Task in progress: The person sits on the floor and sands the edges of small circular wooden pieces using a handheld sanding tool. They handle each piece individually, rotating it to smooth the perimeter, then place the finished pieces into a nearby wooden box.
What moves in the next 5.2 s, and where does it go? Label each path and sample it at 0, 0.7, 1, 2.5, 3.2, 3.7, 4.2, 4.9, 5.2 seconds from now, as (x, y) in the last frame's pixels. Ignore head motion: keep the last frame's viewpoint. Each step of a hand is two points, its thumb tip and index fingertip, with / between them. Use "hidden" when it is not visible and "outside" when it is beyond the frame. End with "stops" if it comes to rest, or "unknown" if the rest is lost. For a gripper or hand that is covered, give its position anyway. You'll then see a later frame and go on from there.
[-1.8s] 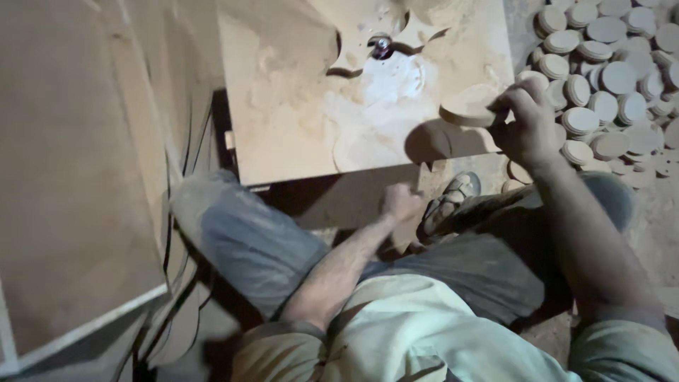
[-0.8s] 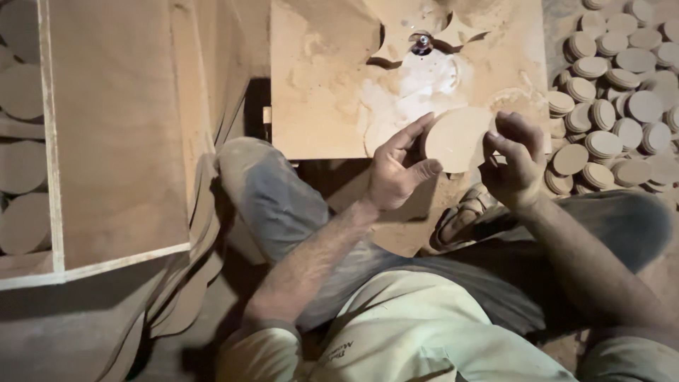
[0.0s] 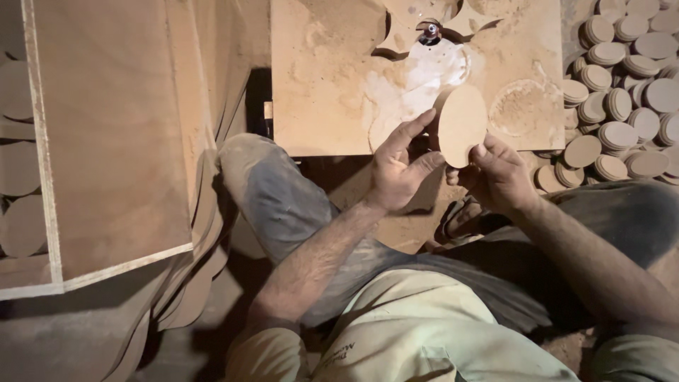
oval wooden disc: (462, 126) (427, 101) (416, 98) (440, 75) (426, 66) (417, 61) (411, 61) (408, 64) (408, 69)
left hand: (442, 158)/(433, 114) (412, 125)/(415, 94) (394, 117)/(409, 99) (430, 97)/(432, 80) (419, 83)/(419, 73) (412, 81)/(411, 76) (411, 83)/(408, 83) (392, 84)/(399, 75) (393, 95)/(400, 71)
right hand: (479, 149)/(457, 141) (430, 102)/(425, 78) (427, 126)/(444, 79) (456, 112)/(447, 83) (448, 92)/(431, 66) (437, 76)/(423, 64) (440, 68)/(418, 54) (420, 89)/(414, 64) (433, 88)/(416, 65)

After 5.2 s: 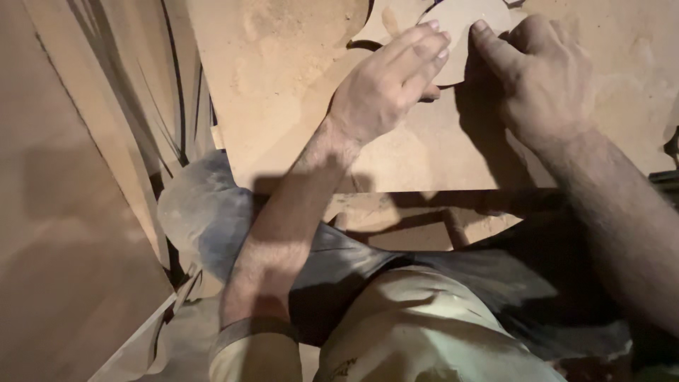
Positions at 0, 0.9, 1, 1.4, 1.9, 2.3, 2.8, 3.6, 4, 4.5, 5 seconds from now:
oval wooden disc: (463, 38) (459, 37) (458, 35) (453, 38) (438, 65) (434, 53) (443, 34) (457, 51) (457, 49) (456, 26) (449, 35)
left hand: (434, 84)/(447, 49) (451, 91)/(445, 56) (450, 91)/(446, 54) (413, 70)/(430, 56) (414, 78)/(422, 68) (411, 87)/(422, 71) (412, 76)/(427, 57) (424, 81)/(440, 71) (442, 77)/(450, 61) (446, 87)/(452, 47) (423, 74)/(446, 52)
right hand: (504, 66)/(478, 30) (473, 72)/(486, 77) (471, 65)/(485, 78) (460, 54)/(479, 66) (466, 54)/(467, 63) (459, 45)/(474, 53) (441, 79)/(458, 51) (473, 79)/(469, 62) (483, 65)/(488, 48) (458, 80)/(464, 47) (458, 84)/(464, 43)

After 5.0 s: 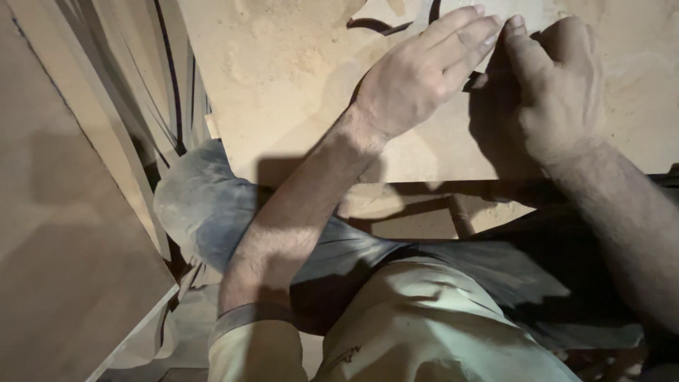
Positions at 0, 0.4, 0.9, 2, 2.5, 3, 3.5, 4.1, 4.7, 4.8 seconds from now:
oval wooden disc: (494, 13) (478, 11) (453, 9) (448, 27) (442, 40) (448, 42) (454, 42) (449, 30) stops
left hand: (460, 58)/(490, 32) (461, 53)/(480, 32) (454, 54)/(464, 37) (442, 65)/(455, 37) (404, 75)/(421, 55) (421, 73)/(428, 52) (437, 82)/(437, 67) (421, 74)/(429, 47) (406, 69)/(416, 54) (411, 73)/(421, 57)
right hand: (500, 69)/(512, 23) (514, 45)/(507, 16) (506, 39)/(492, 20) (607, 11)/outside (455, 87)/(463, 54) (471, 69)/(463, 34) (486, 66)/(472, 31) (452, 62)/(473, 80) (458, 56)/(472, 64) (461, 57)/(471, 60)

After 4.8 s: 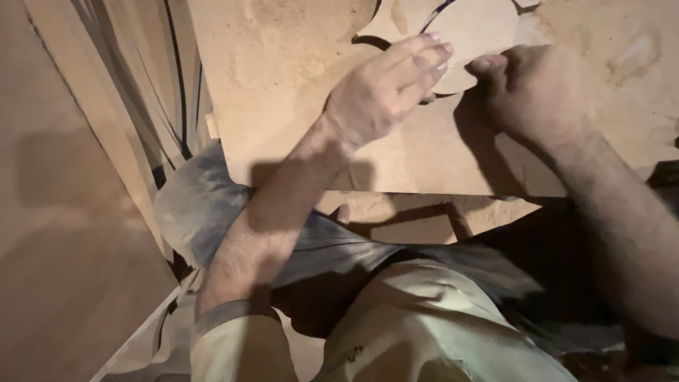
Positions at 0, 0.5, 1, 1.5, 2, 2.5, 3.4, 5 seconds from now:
oval wooden disc: (471, 40) (473, 43) (472, 37) (481, 36) (490, 45) (475, 30) (479, 28) (439, 84)
left hand: (434, 78)/(445, 63) (446, 84)/(453, 71) (456, 97)/(459, 64) (443, 80)/(465, 60) (471, 101)/(477, 70) (461, 86)/(479, 68) (456, 78)/(478, 59) (417, 58)/(428, 28)
right hand: (480, 63)/(488, 67) (492, 61)/(504, 68) (498, 37)/(520, 29) (444, 104)/(494, 51) (511, 84)/(506, 44) (476, 88)/(489, 29) (481, 89)/(493, 31) (484, 76)/(475, 60)

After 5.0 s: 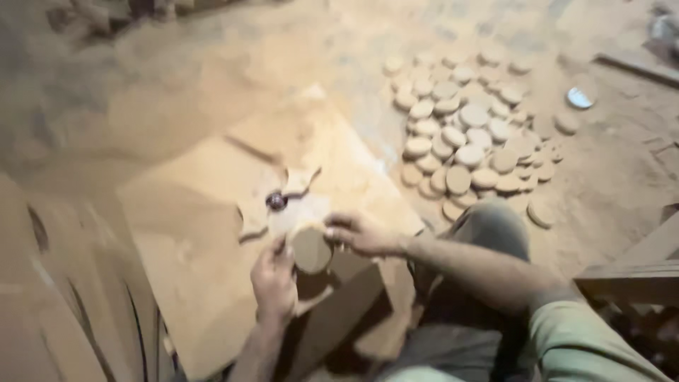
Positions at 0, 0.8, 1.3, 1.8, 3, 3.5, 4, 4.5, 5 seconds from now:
oval wooden disc: (311, 250) (303, 251) (337, 285) (335, 281) (304, 258) (321, 290) (328, 290) (309, 273) (315, 273)
left hand: (290, 245)/(290, 231) (300, 250)/(292, 226) (329, 291)/(322, 268) (329, 282)/(326, 258) (283, 253)/(300, 247) (297, 273)/(311, 271) (304, 272)/(318, 269) (291, 252)/(300, 241) (299, 259)/(302, 246)
right hand: (326, 233)/(320, 230) (305, 229)/(306, 235) unknown

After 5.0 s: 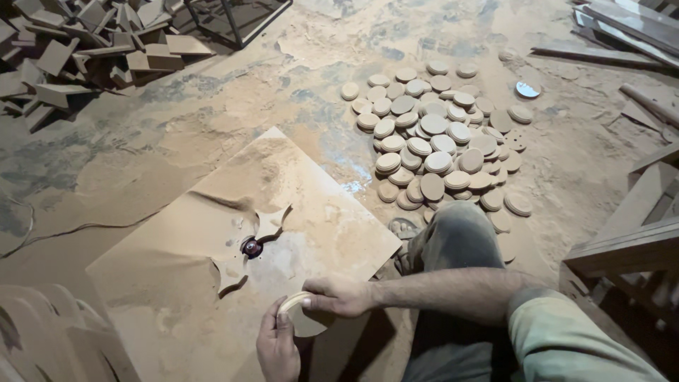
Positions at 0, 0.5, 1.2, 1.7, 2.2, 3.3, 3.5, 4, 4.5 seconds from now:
oval wooden disc: (304, 315) (311, 318) (321, 319) (313, 317) (318, 319) (329, 326) (335, 327) (336, 332) (340, 335)
left hand: (283, 303)/(285, 287) (287, 305)/(289, 289) (299, 300)/(301, 285) (290, 297)/(296, 280) (293, 300)/(298, 284) (304, 317)/(310, 305) (309, 318)/(316, 304) (313, 320)/(319, 308) (314, 322)/(322, 310)
right hand: (307, 303)/(310, 301) (313, 280)/(309, 273) (348, 193)/(345, 198) (314, 313)/(314, 303) (316, 308)/(317, 304) (324, 312)/(328, 307) (328, 302)/(329, 297) (330, 278)/(329, 273) outside

